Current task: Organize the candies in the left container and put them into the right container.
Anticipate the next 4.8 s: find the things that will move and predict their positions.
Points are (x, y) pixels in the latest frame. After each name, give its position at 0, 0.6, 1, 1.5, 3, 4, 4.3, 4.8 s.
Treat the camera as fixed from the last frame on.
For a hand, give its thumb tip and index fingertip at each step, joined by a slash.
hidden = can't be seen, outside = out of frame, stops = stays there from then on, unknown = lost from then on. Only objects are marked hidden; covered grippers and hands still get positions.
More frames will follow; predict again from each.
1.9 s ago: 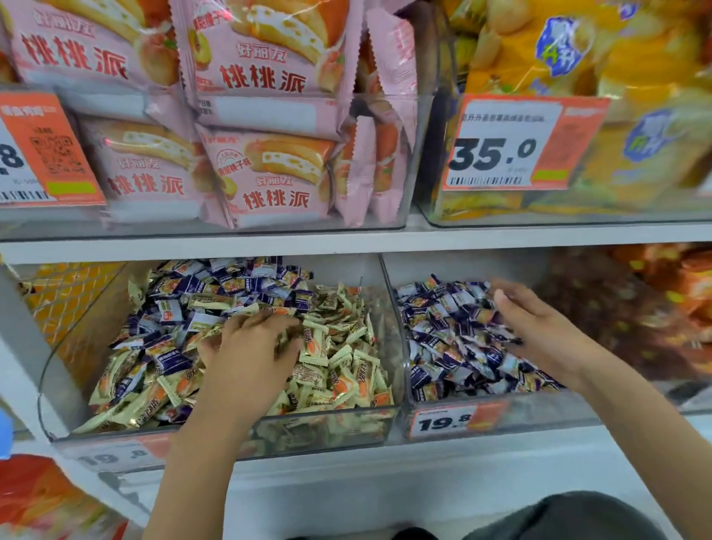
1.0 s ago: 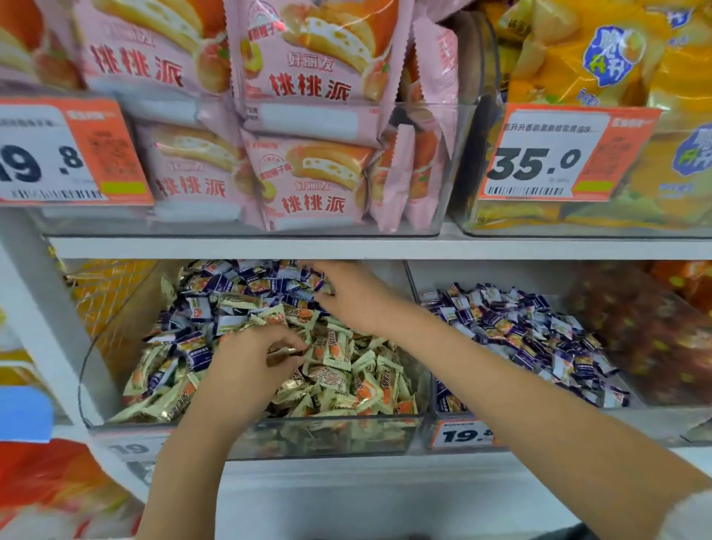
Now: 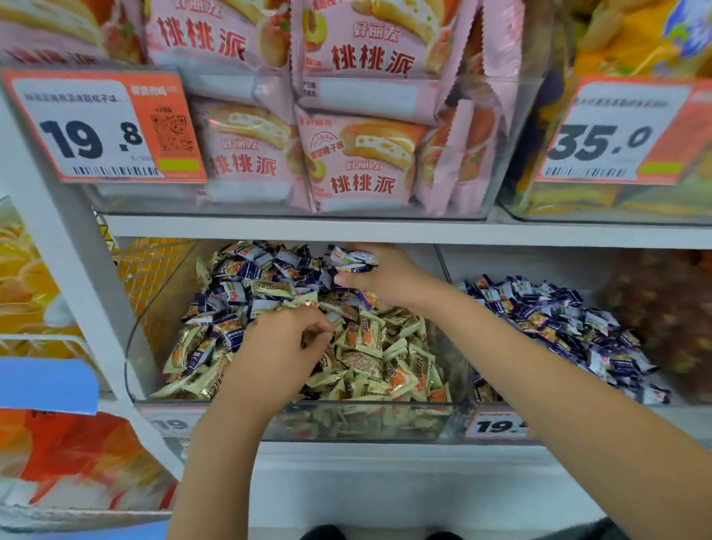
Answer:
handful of purple-wrapped candies: (352, 263) (546, 299) hidden hidden hidden hidden hidden hidden
handful of purple-wrapped candies: hidden hidden hidden (336, 317) (456, 288) hidden hidden hidden
handful of purple-wrapped candies: hidden hidden hidden hidden hidden hidden (354, 296) (399, 267)
left hand: (328, 331)/(336, 328) (351, 339)/(363, 339) (348, 344)/(359, 340) (325, 362)/(330, 336) (324, 347)/(346, 338) (319, 356)/(335, 353) (318, 358)/(337, 353) (325, 353)/(340, 348)
right hand: (333, 272)/(345, 241) (526, 294)/(526, 258) (468, 315)/(456, 305) (323, 338)/(318, 310) (442, 247)/(430, 254) (470, 276)/(443, 266) (347, 310)/(346, 287) (389, 248)/(386, 252)

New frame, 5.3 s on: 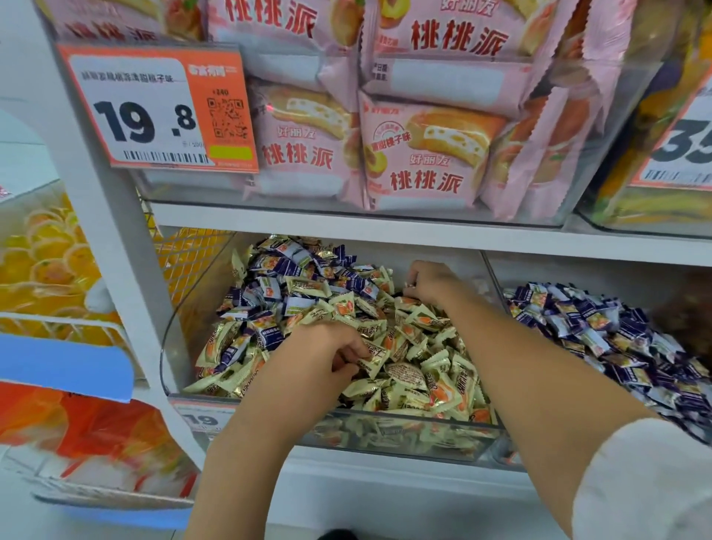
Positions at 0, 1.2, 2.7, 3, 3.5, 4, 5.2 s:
handful of purple-wrapped candies: hidden (399, 271) (474, 291) hidden hidden hidden hidden
handful of purple-wrapped candies: hidden hidden hidden hidden (334, 271) (359, 263) (403, 283)
left hand: (355, 361)/(374, 355) (359, 347)/(372, 350) (360, 364)/(374, 364) (360, 369)/(375, 374) (358, 371)/(364, 380) (369, 357)/(377, 360) (398, 307)/(390, 308)
right hand: (406, 290)/(413, 284) (383, 273)/(385, 288) (449, 254)/(454, 292) (546, 311)/(558, 336) (332, 292)/(325, 252) (351, 255)/(353, 242) (412, 270)/(409, 260)

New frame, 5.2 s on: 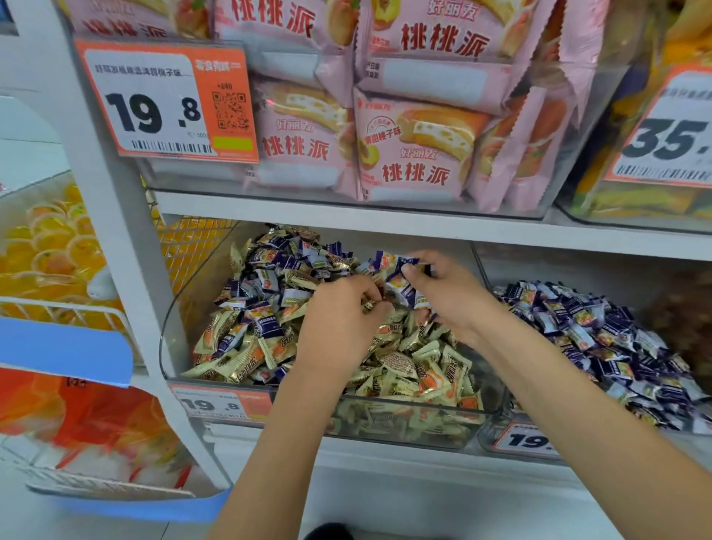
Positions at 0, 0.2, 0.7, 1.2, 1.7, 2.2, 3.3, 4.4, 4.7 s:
handful of purple-wrapped candies: (397, 276) (417, 274) (426, 288) (450, 286) hidden hidden hidden hidden hidden
handful of purple-wrapped candies: hidden hidden hidden hidden hidden (355, 286) (445, 262) hidden hidden
left hand: (392, 298)/(384, 300) (429, 303)/(415, 289) (420, 295)/(419, 313) (406, 282)/(415, 285) (374, 331)/(366, 339) (361, 317)/(367, 321) (373, 320)/(379, 324) (361, 325)/(366, 330) (365, 330)/(371, 331)
right hand: (405, 263)/(403, 254) (412, 255)/(407, 250) (407, 257)/(401, 261) (430, 263)/(422, 264) (456, 259)/(446, 254) (352, 297)/(346, 278) (441, 243)/(435, 242) (339, 296)/(334, 247) (346, 302)/(331, 269)

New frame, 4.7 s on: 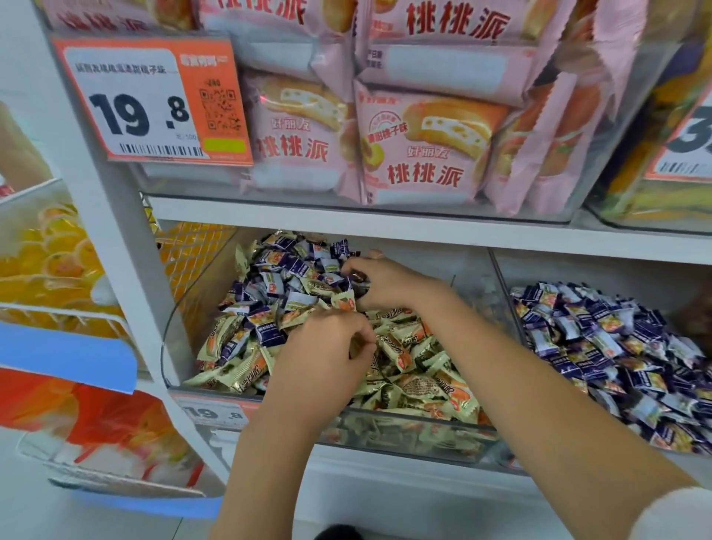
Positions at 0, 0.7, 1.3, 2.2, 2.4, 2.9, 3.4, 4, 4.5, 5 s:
handful of purple-wrapped candies: (356, 278) (372, 258) (424, 281) hidden hidden hidden hidden hidden hidden hidden
purple and white wrapped candy: hidden hidden (420, 354) (420, 354) (420, 354) (423, 365) (473, 308) hidden hidden hidden
purple and white wrapped candy: hidden hidden hidden hidden hidden hidden hidden (407, 287) (470, 282) (537, 292)
left hand: (372, 338)/(378, 339) (366, 334)/(372, 338) (381, 328)/(385, 319) (392, 333)/(400, 330) (402, 336)/(412, 326) (388, 333)/(403, 324) (407, 309)/(419, 310) (398, 293)/(408, 286) (484, 285)/(496, 260) (522, 324)/(495, 261)
right hand: (354, 305)/(339, 270) (357, 268)/(349, 265) (421, 273)/(412, 259) (564, 309)/(537, 294) (472, 284)/(458, 278) (423, 349)/(414, 352) (486, 301)/(497, 282) (560, 306)/(556, 291) (549, 274)/(544, 259) (543, 281)/(548, 275)

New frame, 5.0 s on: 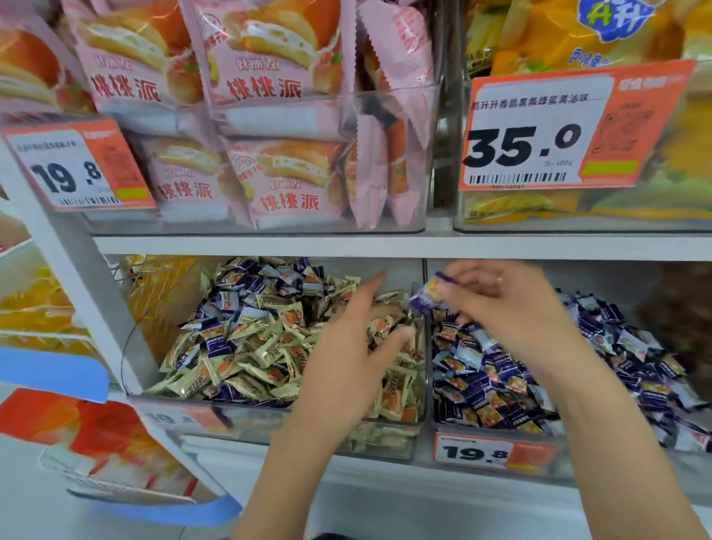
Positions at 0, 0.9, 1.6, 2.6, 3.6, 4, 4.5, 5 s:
purple and white wrapped candy: hidden hidden hidden hidden (360, 299) (379, 297) (436, 269) hidden
left hand: (414, 324)/(393, 268) (362, 370)/(396, 327) (350, 344)/(399, 298) (362, 398)/(371, 384) (384, 320)/(377, 316) (403, 315)/(381, 313) (387, 317)/(378, 290) (359, 366)/(372, 345)
right hand: (435, 283)/(437, 278) (464, 307)/(456, 296) (460, 307)/(450, 298) (446, 316)/(436, 305) (405, 296)/(402, 286) (387, 290)/(389, 295) (418, 273)/(423, 269) (461, 275)/(466, 262)

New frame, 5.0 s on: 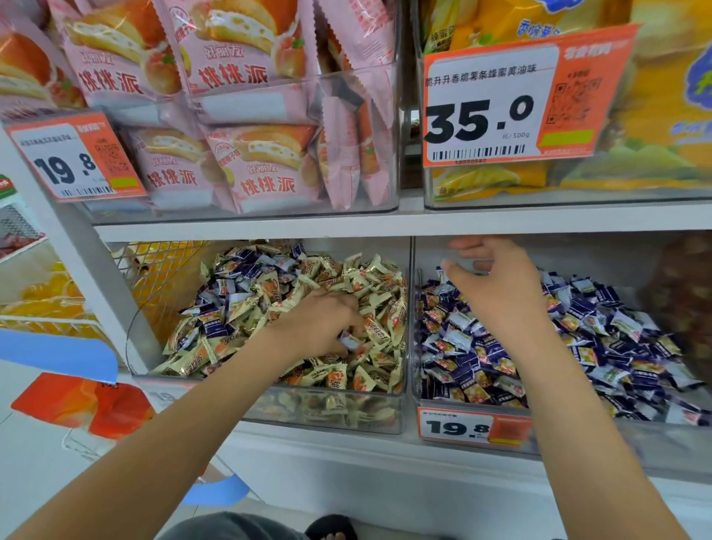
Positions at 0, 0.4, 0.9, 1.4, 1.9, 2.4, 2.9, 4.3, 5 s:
purple and white wrapped candy: (350, 342) (369, 290) hidden hidden hidden hidden hidden hidden hidden
handful of purple and gold candies: hidden hidden hidden hidden hidden hidden (255, 360) (278, 363) (381, 303)
purple and white wrapped candy: hidden hidden hidden hidden hidden hidden hidden (239, 376) (302, 333)
left hand: (352, 349)/(365, 330) (371, 302)/(369, 285) (182, 336)/(180, 337) (200, 361)/(201, 358) (206, 359)/(210, 358) (208, 360)/(213, 359) (210, 362)/(215, 359) (236, 379)/(254, 362) (295, 326)/(287, 349)
right hand: (445, 257)/(450, 244) (359, 292)/(358, 272) (360, 282)/(351, 277) (269, 349)/(255, 346) (249, 340)/(240, 335) (332, 355)/(332, 353) (214, 379)/(256, 352) (243, 373)/(261, 372) (367, 268)/(356, 284)

